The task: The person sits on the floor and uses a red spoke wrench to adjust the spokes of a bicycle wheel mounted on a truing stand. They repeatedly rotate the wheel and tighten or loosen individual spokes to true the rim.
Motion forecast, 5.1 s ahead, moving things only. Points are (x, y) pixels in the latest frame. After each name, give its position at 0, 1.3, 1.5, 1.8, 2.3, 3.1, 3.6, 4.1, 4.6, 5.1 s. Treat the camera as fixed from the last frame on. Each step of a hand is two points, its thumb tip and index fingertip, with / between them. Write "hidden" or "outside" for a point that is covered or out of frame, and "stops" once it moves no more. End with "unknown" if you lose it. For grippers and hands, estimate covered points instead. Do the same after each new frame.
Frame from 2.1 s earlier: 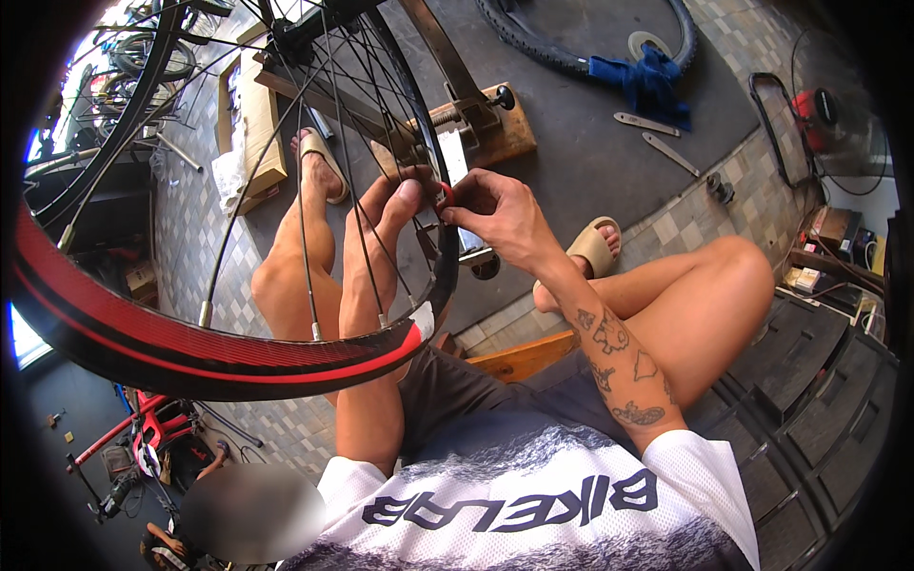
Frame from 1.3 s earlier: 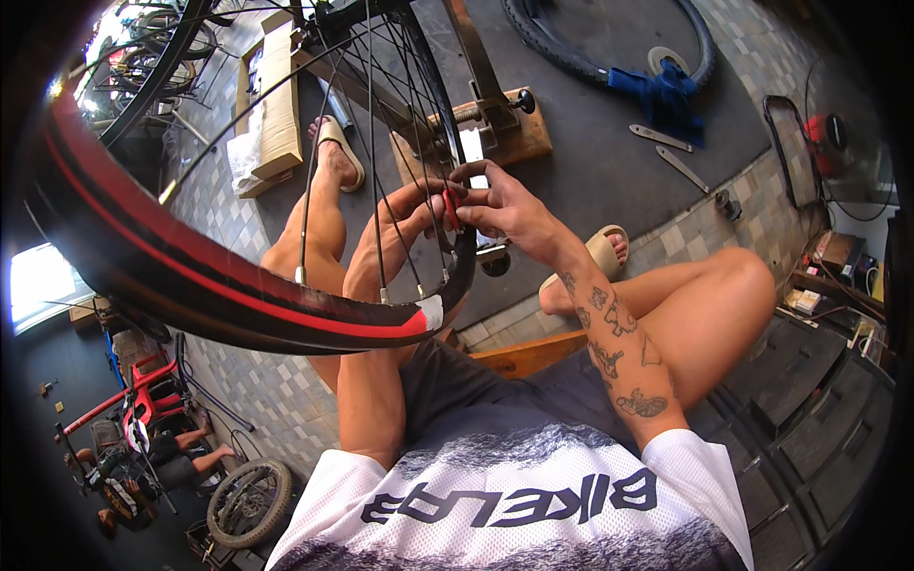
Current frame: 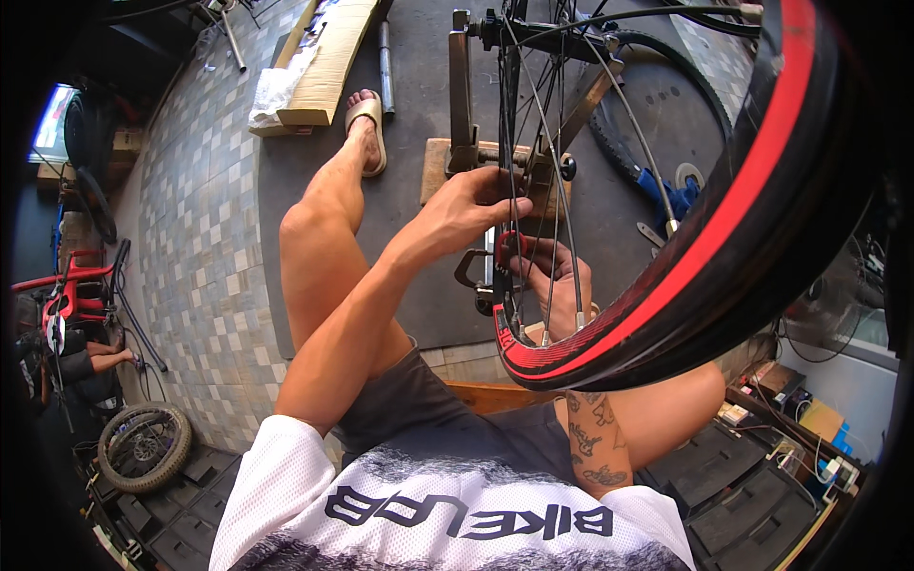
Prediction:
black and red bicycle wheel: (550, 40) (556, 42) (557, 41) (559, 39) (555, 40) (546, 39) (548, 38) (555, 39) (546, 37) (522, 26)
left hand: (528, 205)/(520, 182) (530, 233)/(512, 232) (511, 206)/(500, 201) (528, 212)/(528, 191) (541, 223)/(529, 208) (493, 179)/(490, 168) (498, 187)/(494, 173) (530, 215)/(529, 174) (502, 196)/(516, 177) (486, 176)/(493, 164)
right hand: (515, 257)/(517, 239) (505, 256)/(534, 224) (513, 252)/(525, 223) (521, 242)/(521, 212) (560, 229)/(565, 212) (563, 232)/(566, 218) (560, 242)/(547, 249) (506, 314)/(501, 307) (505, 322)/(512, 296) (524, 272)/(537, 274)

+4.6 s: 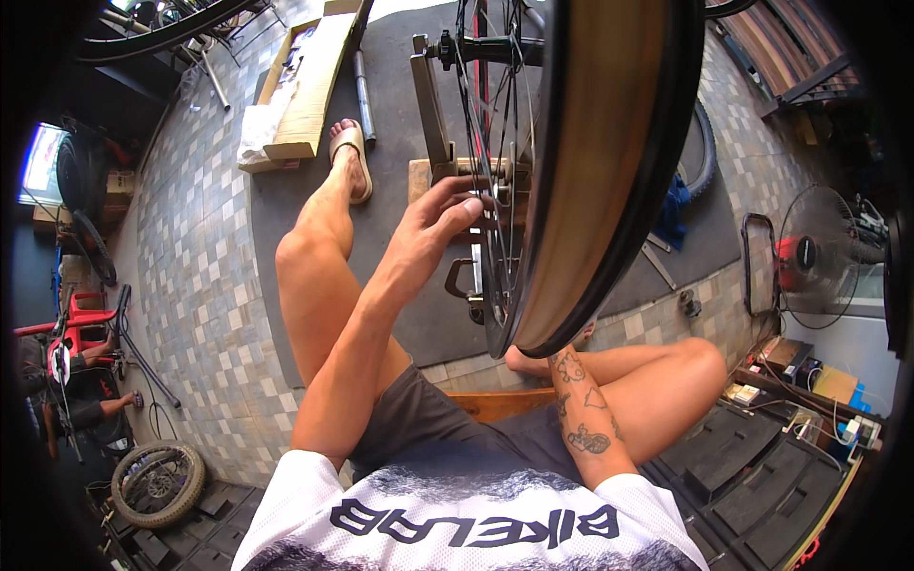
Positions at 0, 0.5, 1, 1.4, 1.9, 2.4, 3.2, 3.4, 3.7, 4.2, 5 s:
black and red bicycle wheel: (497, 50) (476, 43) (469, 43) (477, 46) (499, 50) stops
red spoke wrench: hidden hidden (541, 248) (535, 227) hidden hidden hidden hidden hidden (498, 250) (496, 245)
left hand: (473, 204)/(487, 185) (458, 187)/(467, 176) (463, 185)/(467, 172) (486, 206)/(490, 194) (513, 217)/(513, 204) (515, 224)/(510, 211) (518, 226)/(510, 205) (519, 227)/(507, 205) (517, 226)/(507, 207) (509, 213)/(504, 189) (508, 213)/(505, 190)
right hand: (501, 331)/(505, 304) (514, 280)/(527, 280) (541, 241)/(543, 240) (537, 226)/(533, 229) (510, 233)/(509, 223) (499, 238)/(498, 226) (499, 231)/(494, 226) (489, 232)/(496, 226) (490, 236)/(499, 230) (496, 254)/(505, 248) (491, 251)/(502, 234)

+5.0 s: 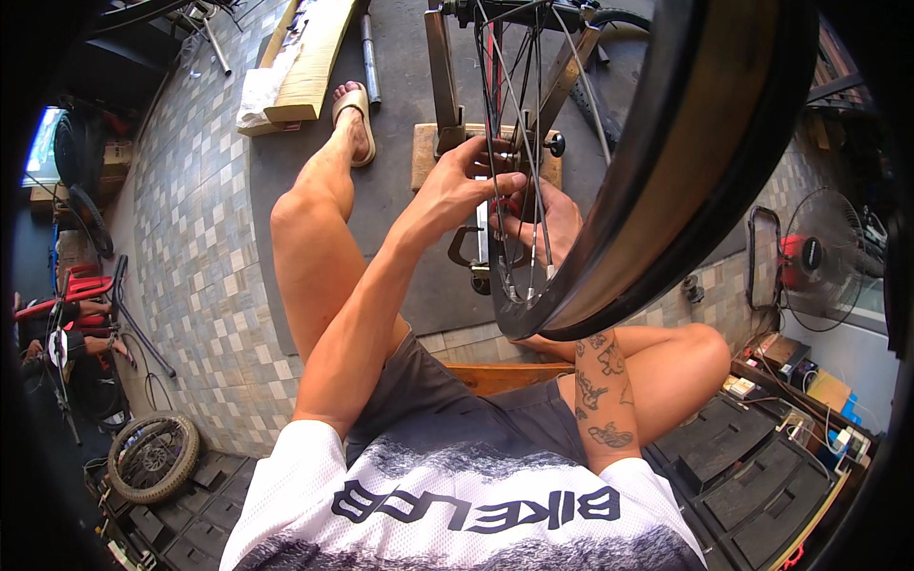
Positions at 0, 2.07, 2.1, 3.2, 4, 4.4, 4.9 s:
black and red bicycle wheel: (523, 13) (525, 19) (524, 18) (496, 6) stops
red spoke wrench: (503, 211) (509, 244) (508, 245) (525, 186) (493, 205) (486, 208) (483, 216)
left hand: (518, 178)/(515, 155) (518, 181)/(514, 151) (518, 181)/(514, 151) (504, 169)/(489, 136) (506, 172)/(499, 150) (501, 173)/(500, 156) (502, 178)/(501, 163)
right hand: (498, 217)/(509, 200) (516, 242)/(517, 238) (516, 244)/(516, 239) (531, 182)/(522, 189) (501, 204)/(497, 206) (505, 204)/(485, 202) (497, 212)/(478, 204)

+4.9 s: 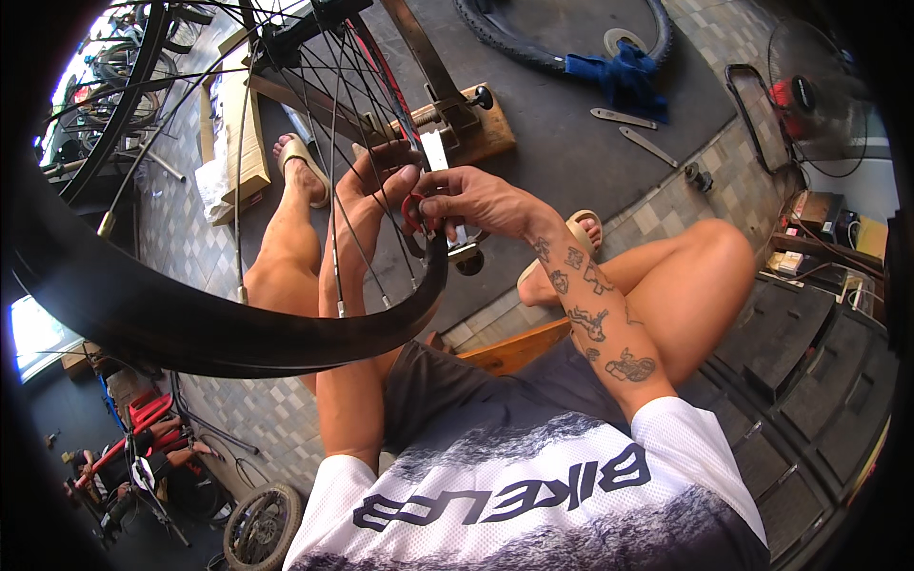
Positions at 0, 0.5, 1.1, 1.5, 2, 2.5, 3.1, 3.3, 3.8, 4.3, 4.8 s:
black and red bicycle wheel: (314, 24) (308, 27) (306, 29) (304, 32) (314, 27) (321, 18) (350, 8) (360, 5) (338, 12) (340, 11) (326, 23)
red spoke wrench: (411, 213) (418, 195) (427, 175) (424, 183) hidden hidden (467, 142) (466, 159) (462, 165) (502, 172) (481, 177)
left hand: (408, 170)/(410, 153) (412, 166)/(413, 150) (405, 165)/(408, 154) (409, 170)/(406, 158) (410, 170)/(410, 161) (411, 169)/(418, 163) (431, 168)/(412, 151) (406, 160)/(387, 151) (357, 144)/(365, 146) (390, 142)/(398, 130) (385, 151)/(389, 139)
right hand: (419, 204)/(405, 203) (397, 213)/(417, 199) (430, 185)/(436, 174) (417, 195)/(431, 178) (426, 200)/(419, 179) (433, 190)/(435, 187) (466, 141)/(471, 141) (463, 153)/(469, 154) (465, 172)/(464, 170) (499, 164)/(495, 166) (479, 165)/(484, 173)

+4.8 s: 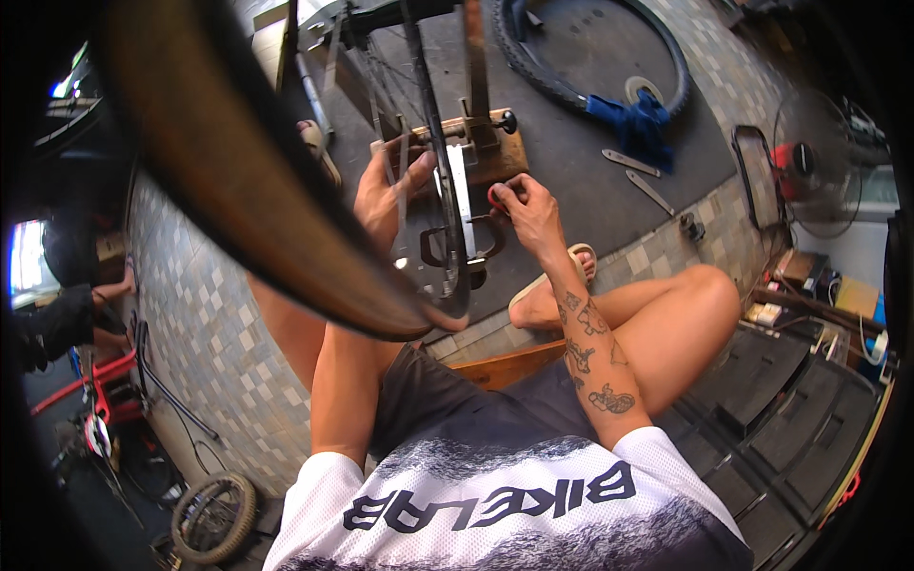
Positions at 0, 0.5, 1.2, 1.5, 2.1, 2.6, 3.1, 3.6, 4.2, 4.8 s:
black and red bicycle wheel: (393, 17) (387, 17) (378, 14) (377, 15) (376, 18) (373, 20) (373, 16) (381, 16) (417, 17) (413, 10)
red spoke wrench: (498, 197) (458, 181) (443, 210) (448, 199) (458, 175) (444, 209) (445, 192) (459, 183) (461, 188) (462, 193)
left hand: (422, 154)/(424, 144) (434, 170)/(442, 165) (439, 196)/(448, 196) (450, 191)/(437, 204) (443, 173)/(441, 155) (435, 176)/(430, 177) (435, 168)/(441, 155) (450, 175)/(450, 165) (459, 182)/(457, 167) (443, 189)/(457, 183)
right hand: (498, 185)/(501, 194) (467, 189)/(465, 182) (449, 212)/(443, 183) (448, 217)/(453, 188) (463, 195)/(462, 179) (452, 220)/(452, 193) (457, 201)/(452, 184) (457, 198)/(462, 190) (463, 200)/(461, 179) (462, 208)/(454, 181)

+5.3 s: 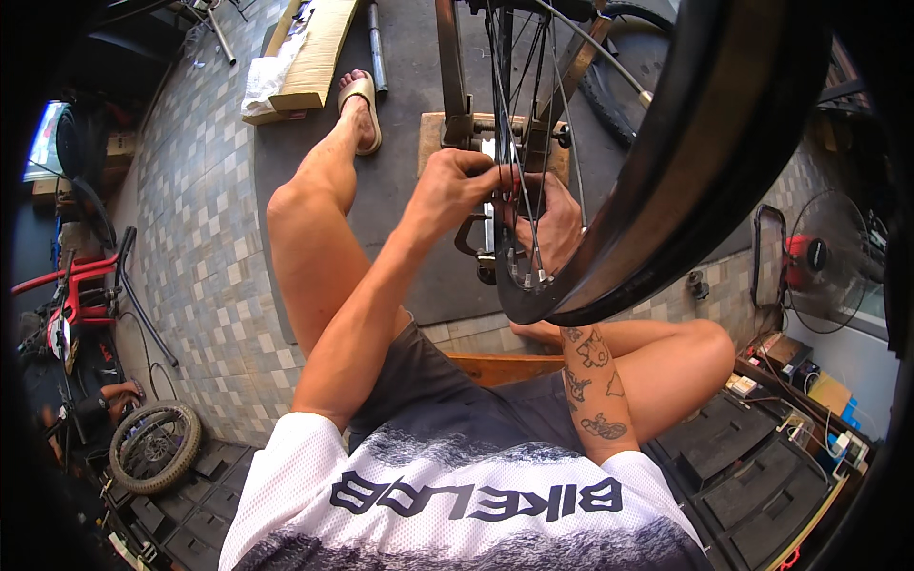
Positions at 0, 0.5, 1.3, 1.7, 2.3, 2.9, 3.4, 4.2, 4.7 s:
black and red bicycle wheel: (534, 6) (537, 5) (533, 7) (533, 7) (534, 7) (536, 7) (537, 6) outside outside
red spoke wrench: (514, 184) (521, 165) (542, 175) (542, 179) (541, 181) hidden hidden (497, 186) (506, 185)
left hand: (508, 165)/(503, 180) (529, 180)/(520, 159) (504, 159)/(488, 144) (486, 126)/(495, 137) (506, 136)/(503, 131) (511, 149)/(501, 125) (513, 157)/(507, 140) (512, 167)/(508, 155) (514, 168)/(508, 154)
right hand: (507, 204)/(520, 182) (517, 181)/(517, 160) (539, 182)/(542, 164) (540, 187)/(544, 169) (539, 190)/(540, 172) (527, 248)/(530, 239) (524, 251)/(532, 247) (500, 193)/(504, 188) (506, 196)/(511, 178)

